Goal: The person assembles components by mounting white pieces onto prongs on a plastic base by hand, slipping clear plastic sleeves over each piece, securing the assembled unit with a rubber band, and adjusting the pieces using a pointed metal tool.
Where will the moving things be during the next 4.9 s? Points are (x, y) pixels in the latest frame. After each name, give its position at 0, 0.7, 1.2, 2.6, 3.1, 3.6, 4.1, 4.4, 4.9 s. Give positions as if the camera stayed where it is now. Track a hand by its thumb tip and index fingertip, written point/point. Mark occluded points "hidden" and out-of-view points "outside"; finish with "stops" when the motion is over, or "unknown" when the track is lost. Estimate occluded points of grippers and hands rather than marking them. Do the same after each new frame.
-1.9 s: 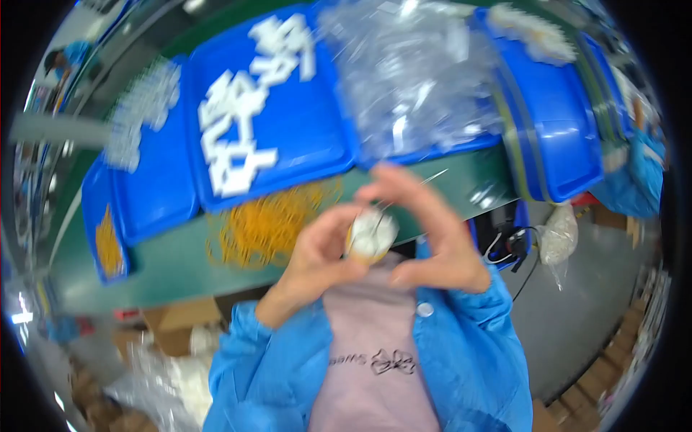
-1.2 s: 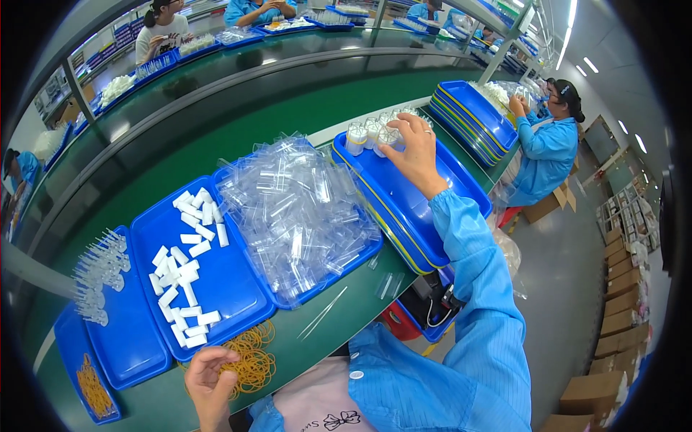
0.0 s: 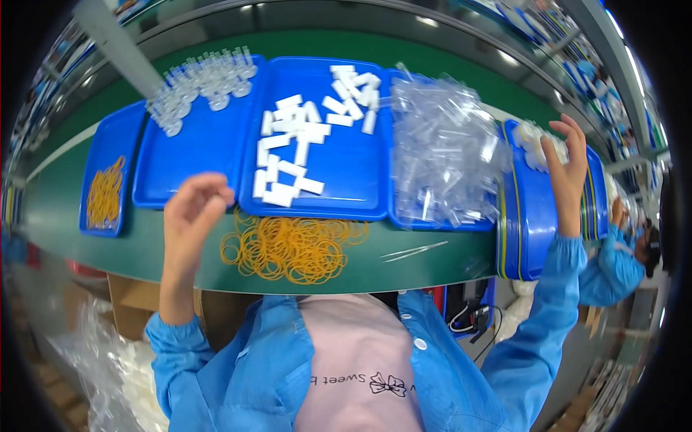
pronged plastic base: hidden hidden (207, 93) (237, 150) (254, 149) (299, 169) (334, 153) (290, 192) (289, 230)
clear plastic sleeve: hidden hidden hidden hidden hidden (447, 255) (428, 233) stops
left hand: (222, 200)/(223, 181) (224, 121)/(225, 114) (213, 105)/(214, 96) (235, 160)/(241, 145) (251, 159)/(257, 144) (293, 173)/(302, 160) (325, 157)/(332, 145) (282, 202)/(285, 179) (281, 237)/(287, 218)
right hand: (547, 142)/(555, 125) (278, 131)/(277, 119) (326, 83)/(332, 68) (346, 120)/(337, 115) (374, 157)/(379, 148) (453, 262)/(458, 249) (428, 252)/(441, 242) (455, 254)/(473, 242) (375, 127)/(372, 125)

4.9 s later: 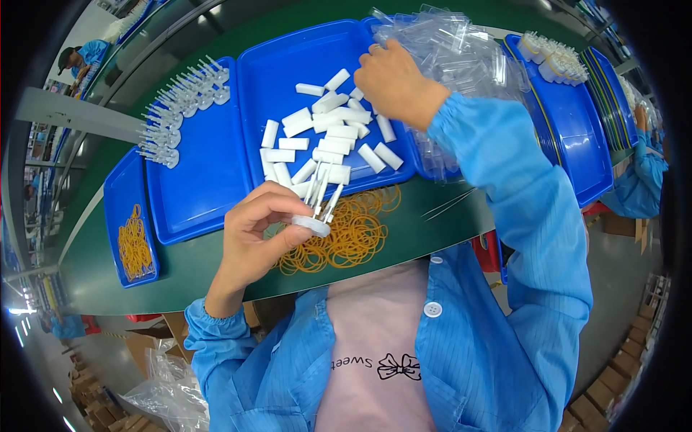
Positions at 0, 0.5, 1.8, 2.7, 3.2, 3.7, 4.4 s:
pronged plastic base: (313, 221) (304, 219) (382, 260) (320, 228) (308, 227) (337, 225) (337, 229)
white oblong piece: hidden (361, 86) (419, 213) (321, 197) (308, 198) (348, 198) (354, 208)
white oblong piece: hidden hidden hidden hidden hidden (362, 125) (371, 144)
white oblong piece: hidden hidden hidden hidden hidden (374, 151) (392, 167)
left hand: (307, 231)/(307, 210) (303, 230)/(302, 209) (379, 268)/(384, 253) (317, 232)/(307, 217) (302, 229)/(293, 216) (330, 228)/(331, 214) (337, 238)/(343, 222)
right hand: (372, 82)/(367, 81) (376, 116)/(364, 101) (432, 185)/(409, 202) (378, 154)/(377, 148) (356, 155)/(353, 148) (364, 123)/(364, 105) (377, 132)/(370, 125)

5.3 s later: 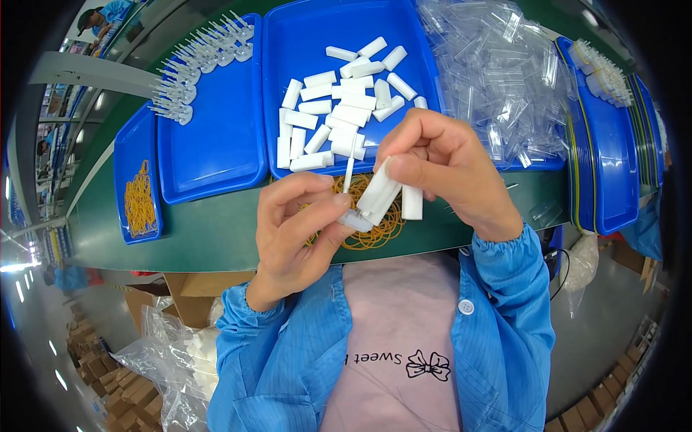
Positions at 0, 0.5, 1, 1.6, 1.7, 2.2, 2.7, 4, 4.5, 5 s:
pronged plastic base: (355, 219) (351, 226) (371, 239) (378, 240) (375, 240) (373, 238) (311, 193) (363, 213) (328, 215) (354, 228)
white oblong piece: (385, 201) (384, 218) (399, 212) (406, 213) (403, 215) (404, 227) hidden hidden hidden hidden
white oblong piece: (375, 189) (372, 207) (385, 202) (392, 204) (387, 203) hidden hidden hidden hidden hidden
white oblong piece: (412, 201) (415, 223) (430, 135) (415, 155) (420, 161) (389, 218) (321, 163) hidden hidden hidden
white oblong piece: hidden hidden hidden hidden hidden hidden hidden (382, 184) (346, 188) (374, 204)
white oblong piece: hidden hidden hidden hidden hidden hidden hidden (355, 144) (352, 144) (366, 127)
left hand: (353, 218)/(350, 197) (352, 228)/(342, 205) (368, 244)/(372, 231) (373, 245)/(378, 232) (369, 245)/(376, 232) (369, 236)/(365, 216) (308, 198)/(303, 177) (355, 215)/(361, 193) (324, 216)/(316, 201) (351, 244)/(362, 235)
right hand: (394, 163)/(390, 162) (394, 195)/(396, 183) (451, 100)/(436, 84) (437, 123)/(426, 96) (445, 132)/(432, 102) (410, 193)/(397, 167) (401, 115)/(390, 96) (385, 152)/(378, 146) (365, 148)/(351, 137) (368, 107)/(355, 93)

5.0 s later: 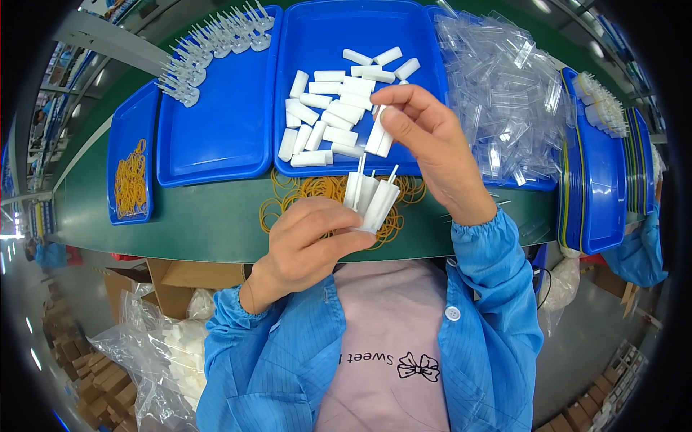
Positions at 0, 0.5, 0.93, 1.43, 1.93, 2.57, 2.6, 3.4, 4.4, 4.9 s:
pronged plastic base: (358, 227) (367, 233) (377, 244) (388, 229) (390, 214) (347, 192) (347, 192) hidden (345, 194) (348, 199)
white oblong piece: (379, 205) (390, 214) (403, 230) hidden hidden hidden hidden hidden hidden hidden
white oblong piece: (382, 131) (386, 153) (393, 209) hidden hidden hidden hidden hidden hidden hidden
left hand: (352, 243)/(366, 235) (361, 255)/(376, 242) (366, 264)/(388, 258) (372, 239)/(385, 246) (398, 246)/(370, 152) (352, 205)/(328, 137) (353, 205)/(329, 138) unknown
right hand: (387, 112)/(374, 97) (387, 131)/(376, 133) (390, 188)/(398, 186) (392, 207)/(399, 202) (425, 225)/(431, 195) (523, 210)/(544, 203) (521, 207)/(542, 202) (517, 209)/(528, 195) (507, 211)/(510, 199) (536, 209)/(539, 195)

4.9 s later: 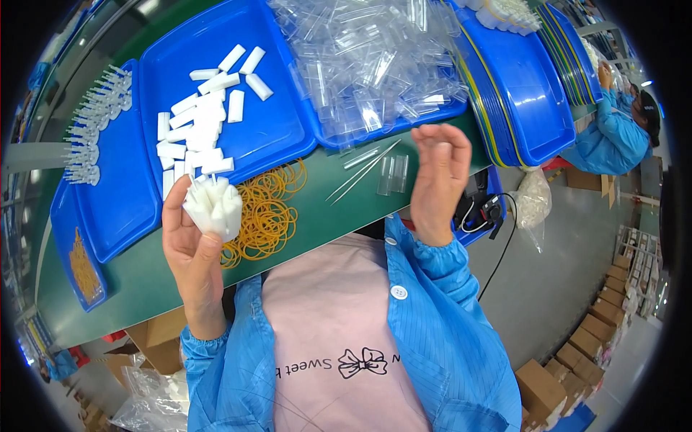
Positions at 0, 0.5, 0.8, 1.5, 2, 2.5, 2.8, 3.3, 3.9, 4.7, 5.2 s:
pronged plastic base: (216, 221) (235, 229) (262, 243) (257, 247) (253, 252) (245, 246) (252, 242) (249, 236) (267, 224) (260, 218) (253, 214)
clear plastic sleeve: hidden (401, 181) (379, 208) (341, 221) (347, 245) (328, 228) (328, 223) (316, 217) (336, 209) (303, 219) (296, 214)
clear plastic sleeve: hidden hidden hidden hidden (368, 171) (368, 171) (368, 171) (368, 171) (368, 171) (368, 171) (424, 163)
left hand: (215, 231)/(185, 178) (198, 207)/(242, 185) (281, 258)/(276, 201) (298, 271)/(271, 217) (288, 264)/(274, 239) (279, 251)/(270, 235) (286, 252)/(278, 231) (288, 246)/(270, 213) (275, 245)/(256, 200) (270, 239)/(255, 186) (260, 233)/(250, 187)
right hand: (443, 141)/(442, 125) (404, 203)/(403, 162) (370, 223)/(379, 170) (328, 253)/(360, 193) (321, 276)/(363, 249) (311, 216)/(349, 226) (314, 216)/(327, 213) (319, 223)/(323, 200) (352, 209)/(362, 174) (401, 183)/(403, 149) (439, 159)/(449, 132)

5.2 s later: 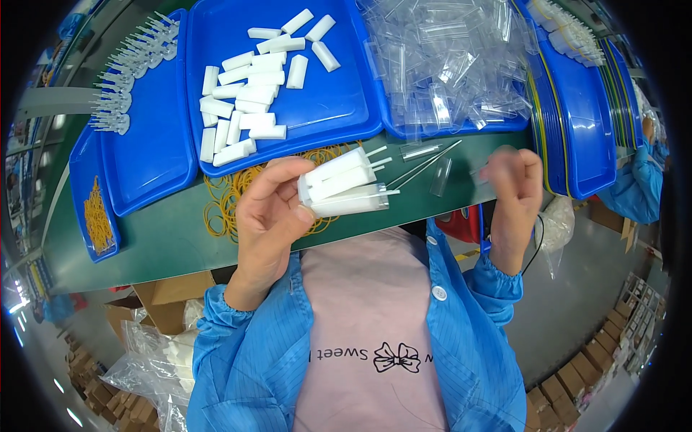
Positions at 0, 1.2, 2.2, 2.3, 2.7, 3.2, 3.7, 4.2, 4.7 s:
pronged plastic base: (307, 191) (344, 215) (350, 205) (350, 206) (355, 215) (313, 193) (342, 217) (348, 221) (354, 226)
clear plastic sleeve: (355, 200) (390, 229) hidden hidden hidden hidden hidden hidden hidden
clear plastic sleeve: (489, 173) (435, 194) (423, 213) (421, 218) (395, 227) (370, 209) (394, 225) hidden hidden
clear plastic sleeve: (441, 176) (441, 176) (441, 176) (441, 176) (441, 176) (441, 176) (481, 171) (445, 195) (445, 199)
left hand: (312, 213)/(308, 162) (343, 242)/(367, 204) (353, 227)/(344, 167) (354, 232)/(344, 166) (361, 245)/(357, 186) (311, 206)/(312, 166) (344, 243)/(337, 191) (353, 242)/(345, 183) (358, 250)/(364, 206)
right hand: (498, 170)/(510, 145) (426, 214)/(461, 165) (439, 217)/(455, 198) (438, 227)/(455, 209) (414, 234)/(431, 217) (447, 184)/(458, 163) (486, 172)/(502, 151) (435, 204)/(457, 153) (451, 204)/(471, 175)

